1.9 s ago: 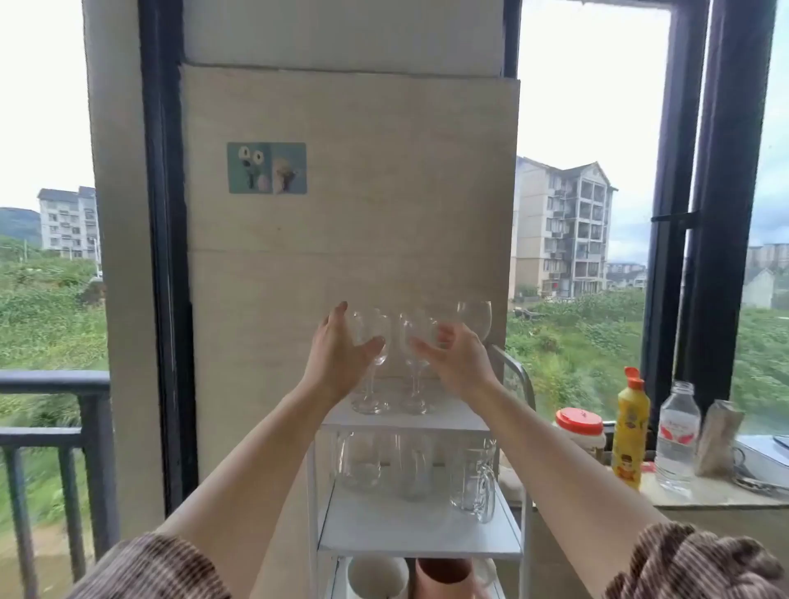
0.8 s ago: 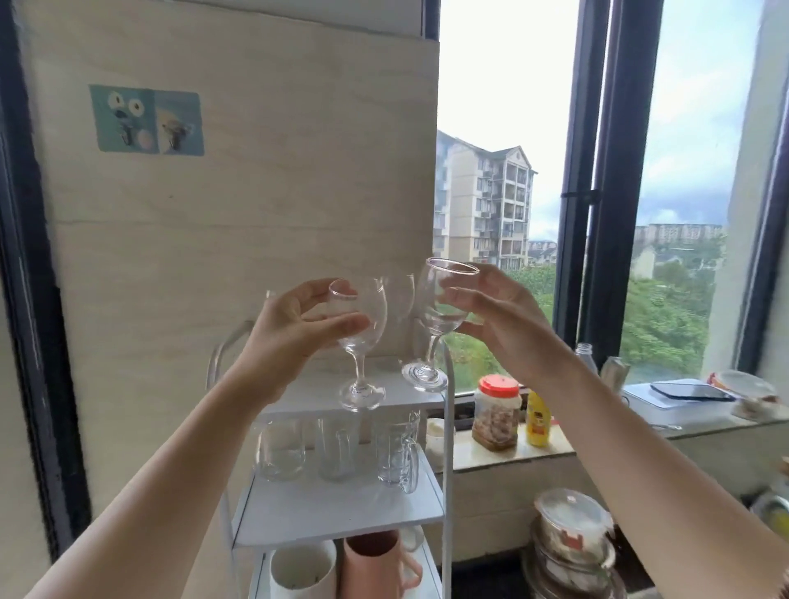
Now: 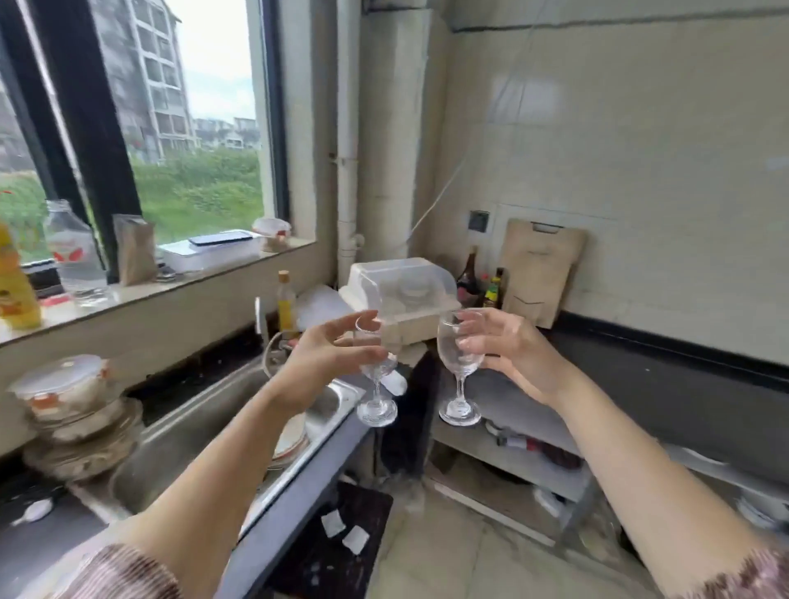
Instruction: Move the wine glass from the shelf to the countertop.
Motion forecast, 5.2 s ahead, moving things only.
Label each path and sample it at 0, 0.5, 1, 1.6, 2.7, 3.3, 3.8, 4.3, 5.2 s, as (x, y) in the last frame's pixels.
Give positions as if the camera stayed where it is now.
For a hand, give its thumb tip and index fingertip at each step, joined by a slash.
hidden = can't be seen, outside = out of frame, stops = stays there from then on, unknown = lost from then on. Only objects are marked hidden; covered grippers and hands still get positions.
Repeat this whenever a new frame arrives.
small wine glass: (375, 367) (591, 351) (613, 320) (598, 322) stops
small wine glass: (460, 361) (649, 365) (661, 329) (628, 328) (612, 323) stops
left hand: (385, 358)/(382, 316) (608, 346)/(601, 319) (628, 314)/(617, 296) (612, 316)/(601, 306) (606, 314)/(598, 304) (602, 307)/(589, 297) (547, 303)/(536, 295) (448, 336)/(427, 327) outside
right hand: (458, 349)/(452, 320) (650, 355)/(658, 337) (657, 320)/(673, 309) (628, 319)/(634, 313) (612, 317)/(618, 311) (616, 310)/(625, 306) (563, 313)/(563, 304) (465, 329)/(461, 317) (4, 473)/outside

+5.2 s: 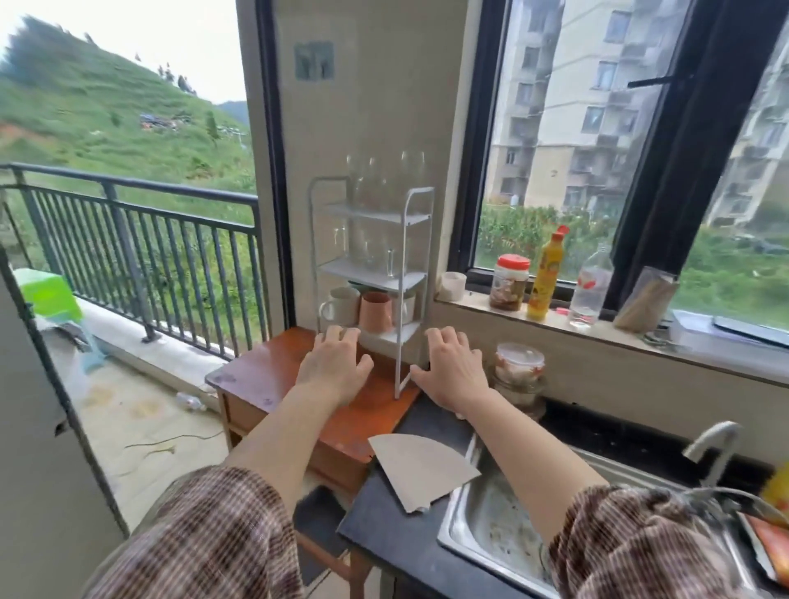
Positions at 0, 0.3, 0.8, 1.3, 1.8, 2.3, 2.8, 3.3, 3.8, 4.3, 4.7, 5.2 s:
small wine glass: (354, 177) (354, 177) (354, 177) (354, 177) (362, 181) (351, 170) (366, 221) (499, 414) hidden hidden hidden hidden
small wine glass: (376, 180) (376, 180) (376, 180) (376, 180) (382, 182) (374, 174) (399, 228) (546, 496) hidden hidden hidden hidden
left hand: (366, 352)/(355, 330) (326, 296)/(324, 282) (343, 210)/(343, 198) (353, 170)/(346, 156) (363, 168)/(356, 160) (350, 158)/(350, 154) (366, 210)/(380, 209) (509, 428)/(538, 395) unknown
right hand: (412, 363)/(428, 335) (357, 299)/(376, 283) (369, 209)/(384, 195) (371, 175)/(387, 169) (371, 168)/(392, 165) (366, 162)/(383, 160) (397, 213)/(425, 213) (549, 468)/(624, 491) unknown

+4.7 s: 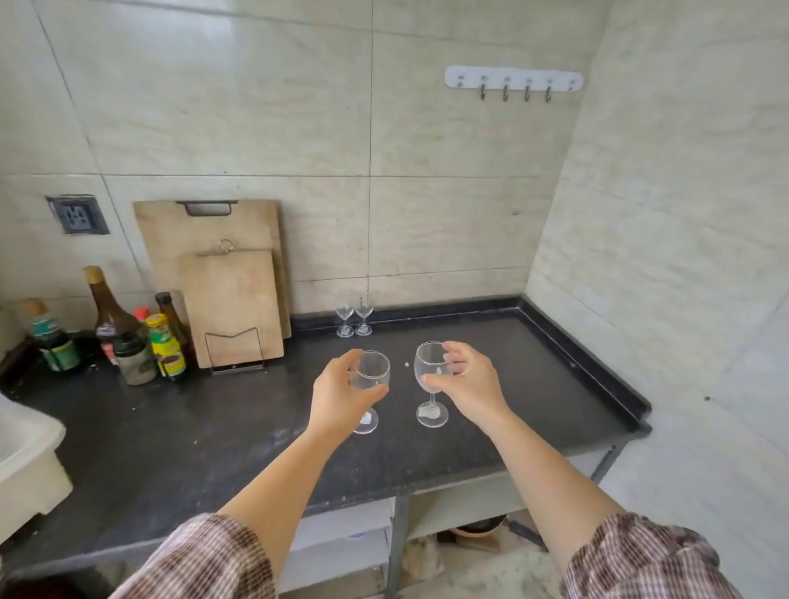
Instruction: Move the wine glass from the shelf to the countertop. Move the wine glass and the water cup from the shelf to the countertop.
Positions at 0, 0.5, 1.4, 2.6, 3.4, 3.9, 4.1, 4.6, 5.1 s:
small wine glass: (367, 384) (391, 325) (387, 310) stops
small wine glass: (432, 377) (425, 327) (406, 306) stops
left hand: (386, 385)/(363, 351) (406, 323)/(400, 299) (395, 303)/(381, 290) (349, 326)/(336, 319) unknown
right hand: (423, 379)/(440, 345) (420, 326)/(426, 309) (403, 302)/(410, 289) (367, 322)/(371, 312) outside unknown

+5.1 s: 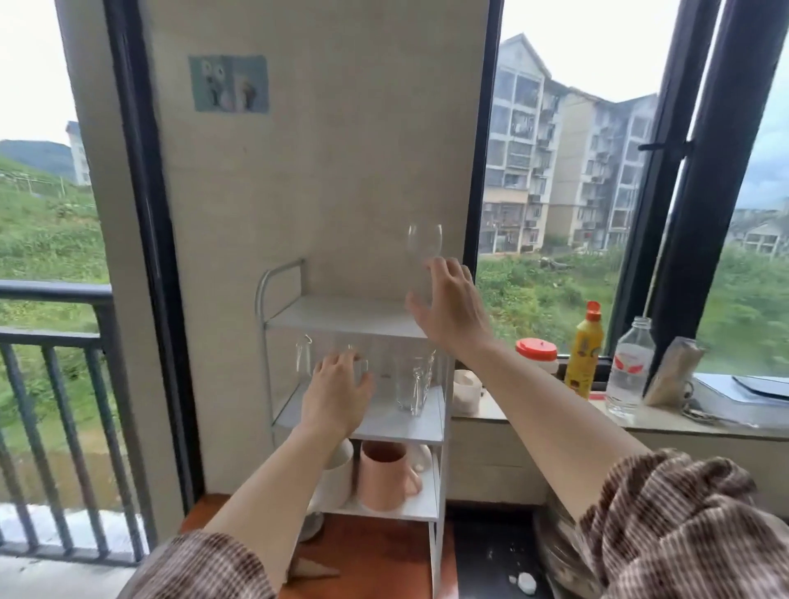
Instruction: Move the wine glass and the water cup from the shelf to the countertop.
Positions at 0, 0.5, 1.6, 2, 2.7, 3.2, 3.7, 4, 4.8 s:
large wine glass: (424, 251) (424, 255) (404, 248) (448, 322) outside hidden hidden hidden hidden
ribbed glass mug: (355, 367) (357, 364) (352, 389) (362, 440) outside hidden hidden hidden hidden
left hand: (368, 367)/(357, 354) (365, 360)/(360, 386) (344, 379)/(339, 388) (349, 422)/(346, 442) outside unknown
right hand: (410, 293)/(426, 266) (409, 234)/(444, 233) (387, 233)/(419, 220) (430, 305)/(468, 286) outside unknown

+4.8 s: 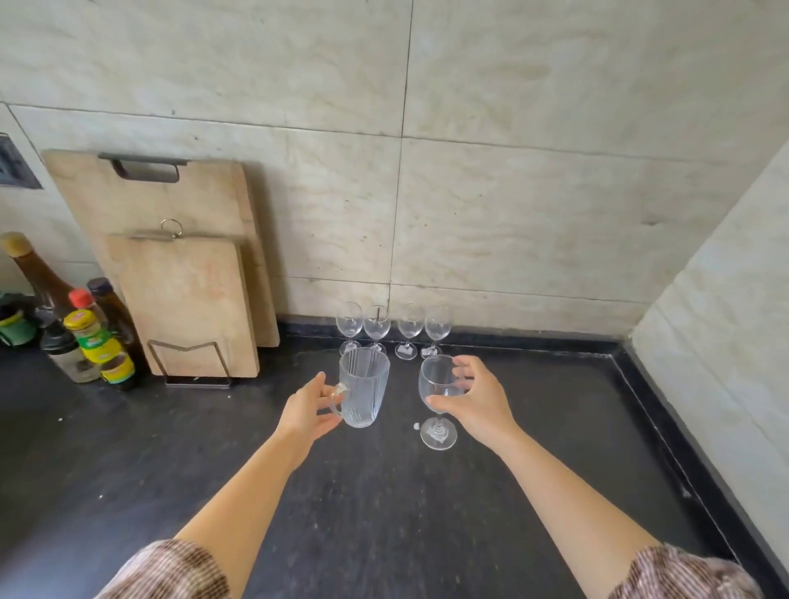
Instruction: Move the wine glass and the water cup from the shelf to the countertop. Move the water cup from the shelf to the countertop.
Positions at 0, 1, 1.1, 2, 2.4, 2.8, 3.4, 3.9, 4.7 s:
large wine glass: (440, 394) (396, 355) (394, 354) (388, 357) (386, 352) (383, 355) (383, 355) hidden hidden
ribbed glass mug: (362, 387) (348, 354) (347, 355) (345, 359) (342, 359) (342, 359) (342, 359) hidden hidden
left hand: (325, 379)/(338, 392) (325, 364)/(326, 369) (324, 363)/(327, 367) (319, 361)/(326, 361) (311, 350)/(315, 351) (252, 382)/(259, 382) outside unknown
right hand: (426, 399)/(449, 358) (385, 357)/(402, 326) (383, 357)/(401, 325) (378, 362)/(387, 330) (378, 352)/(398, 316) (316, 375)/(326, 351) outside unknown

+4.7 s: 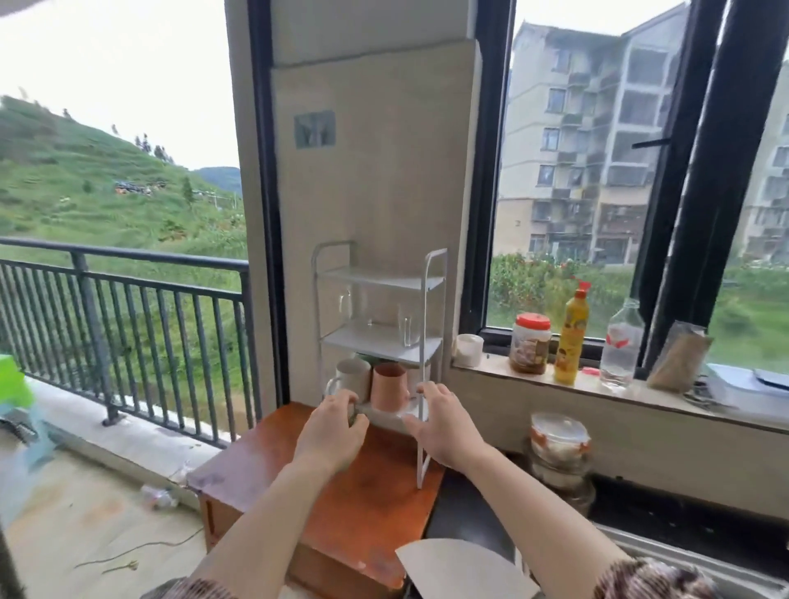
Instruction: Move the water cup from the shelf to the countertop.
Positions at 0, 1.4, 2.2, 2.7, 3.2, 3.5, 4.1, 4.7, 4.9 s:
smooth glass mug: (349, 305) (348, 304) (340, 308) (334, 326) (405, 403) outside hidden hidden hidden
faceted glass beer mug: (411, 326) (408, 323) (387, 327) (391, 342) (477, 430) outside hidden hidden hidden
left hand: (360, 411)/(356, 396) (349, 295)/(355, 308) (339, 298)/(342, 307) (327, 312)/(339, 321) (398, 374)/(417, 389) (548, 539)/(576, 567) unknown
right hand: (404, 411)/(417, 384) (399, 317)/(404, 337) (398, 313)/(392, 328) (407, 331)/(400, 340) (503, 421)/(491, 435) outside unknown

